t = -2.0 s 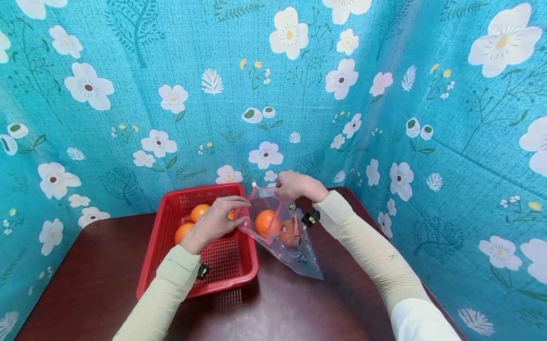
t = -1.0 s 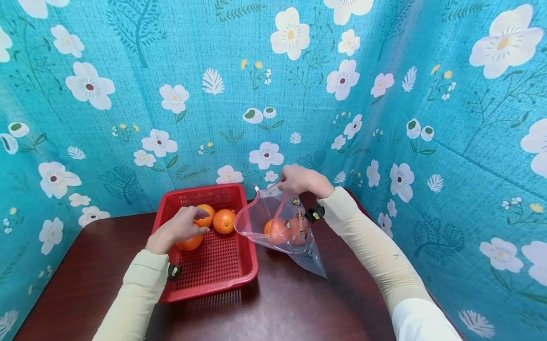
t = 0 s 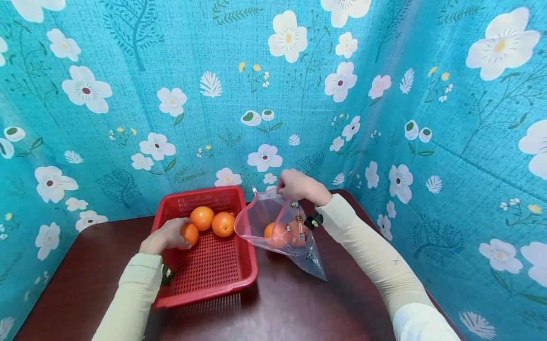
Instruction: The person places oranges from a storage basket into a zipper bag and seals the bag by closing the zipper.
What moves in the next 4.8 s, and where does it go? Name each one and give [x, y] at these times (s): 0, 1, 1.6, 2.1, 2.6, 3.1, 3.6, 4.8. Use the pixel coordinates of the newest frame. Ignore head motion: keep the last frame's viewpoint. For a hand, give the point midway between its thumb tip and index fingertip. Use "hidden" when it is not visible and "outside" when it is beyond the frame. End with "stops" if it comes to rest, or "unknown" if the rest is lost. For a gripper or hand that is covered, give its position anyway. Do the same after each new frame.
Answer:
orange: [186, 236] [188, 240] [189, 237] [194, 230] [197, 225] [206, 217] [214, 213] [237, 218]
left hand: [196, 235] [195, 239] [197, 235] [201, 226] [204, 220] [211, 215] [219, 213] [243, 219]

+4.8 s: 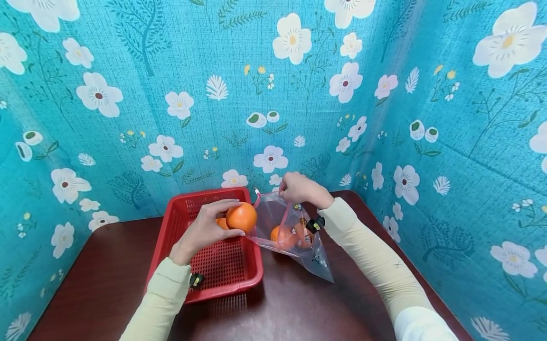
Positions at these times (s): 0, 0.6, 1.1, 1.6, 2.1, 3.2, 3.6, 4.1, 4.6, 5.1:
orange: [242, 218] [247, 216] [250, 221] [253, 220] [256, 220] [262, 218] [267, 222] [271, 232] stops
left hand: [248, 220] [252, 219] [257, 222] [260, 223] [264, 223] [268, 221] [267, 217] [245, 210] [239, 220] [240, 224]

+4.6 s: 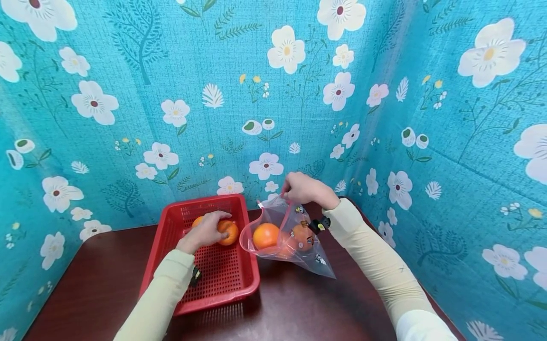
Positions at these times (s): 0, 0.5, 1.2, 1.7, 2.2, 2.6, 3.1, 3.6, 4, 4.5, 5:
orange: [227, 232] [227, 233] [225, 242] [222, 245] [222, 246] [222, 245] [222, 246] [221, 246] [221, 244] [222, 240] [223, 228]
left hand: [235, 227] [236, 231] [234, 239] [231, 242] [230, 243] [230, 243] [230, 244] [230, 244] [229, 243] [230, 239] [230, 228]

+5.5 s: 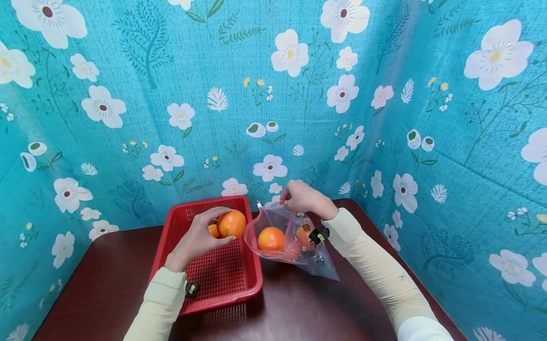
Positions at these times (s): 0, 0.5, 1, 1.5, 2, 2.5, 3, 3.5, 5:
orange: [232, 224] [238, 224] [247, 223] [253, 223] [262, 227] [268, 226] [272, 225] [282, 220] [284, 228]
left hand: [239, 227] [245, 226] [253, 225] [260, 226] [268, 229] [273, 228] [277, 229] [280, 228] [237, 221]

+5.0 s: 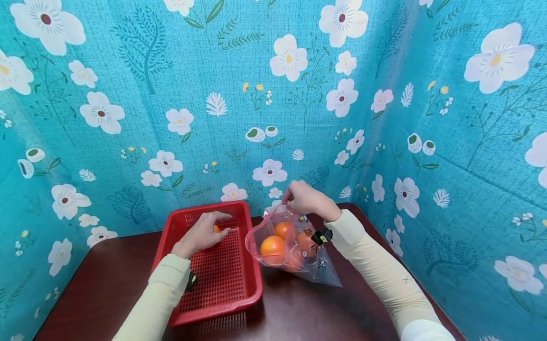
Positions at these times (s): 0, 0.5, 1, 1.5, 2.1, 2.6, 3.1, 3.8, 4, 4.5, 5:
orange: [214, 229] [214, 229] [211, 232] [208, 231] [205, 232] [205, 236] [205, 241] [210, 232] [212, 230] [217, 226] [220, 222]
left hand: [236, 226] [229, 229] [221, 233] [217, 232] [214, 232] [214, 236] [215, 238] [222, 227] [225, 225] [234, 221] [240, 218]

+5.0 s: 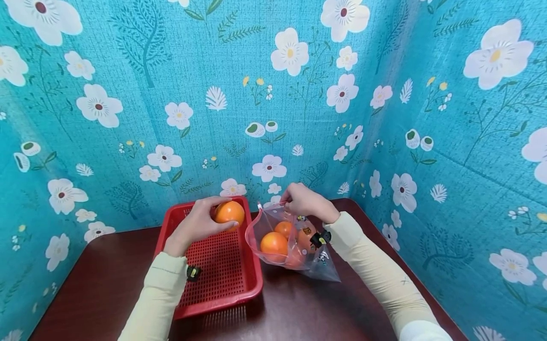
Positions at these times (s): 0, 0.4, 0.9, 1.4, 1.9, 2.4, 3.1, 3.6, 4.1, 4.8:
orange: [230, 216] [233, 217] [241, 217] [249, 218] [254, 219] [260, 224] [265, 225] [270, 227] [275, 226] [278, 225]
left hand: [241, 213] [245, 213] [251, 215] [256, 218] [263, 220] [267, 223] [272, 226] [279, 227] [284, 228] [287, 228]

